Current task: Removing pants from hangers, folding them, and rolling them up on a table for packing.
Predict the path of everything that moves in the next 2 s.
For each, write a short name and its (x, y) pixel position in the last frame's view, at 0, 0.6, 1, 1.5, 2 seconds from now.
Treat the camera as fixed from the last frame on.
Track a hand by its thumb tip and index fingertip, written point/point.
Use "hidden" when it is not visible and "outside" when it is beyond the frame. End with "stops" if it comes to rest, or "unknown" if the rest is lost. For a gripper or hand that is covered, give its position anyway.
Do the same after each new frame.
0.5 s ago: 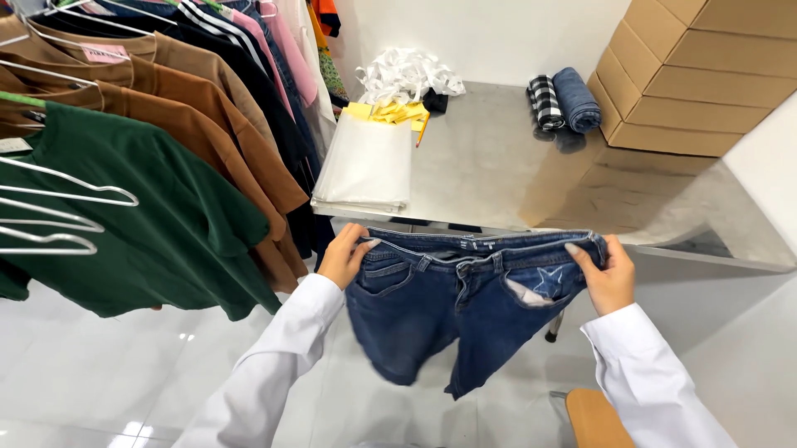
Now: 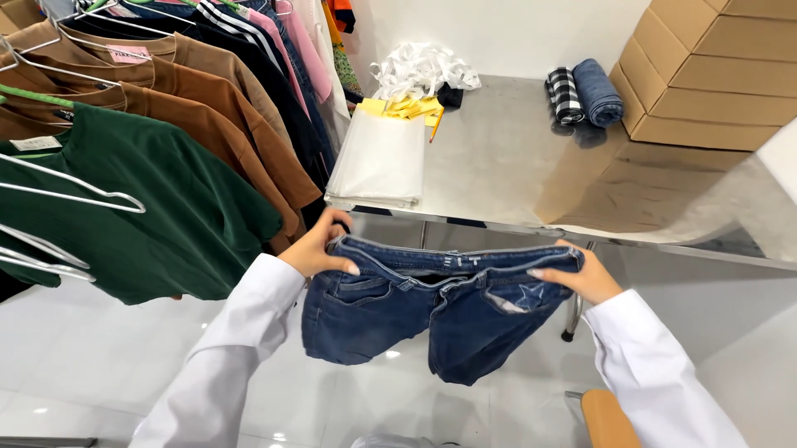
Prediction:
dark blue jeans with star patch: (433, 302) (446, 295) (465, 283) (463, 302) (495, 309)
left hand: (358, 269)/(351, 226) (383, 226)/(379, 229) (441, 242)/(443, 246) (380, 255)/(373, 250) (460, 306)/(449, 280)
right hand: (531, 275)/(543, 266) (519, 225)/(523, 235) (483, 234)/(483, 238) (538, 229)/(537, 244) (501, 238)/(502, 253)

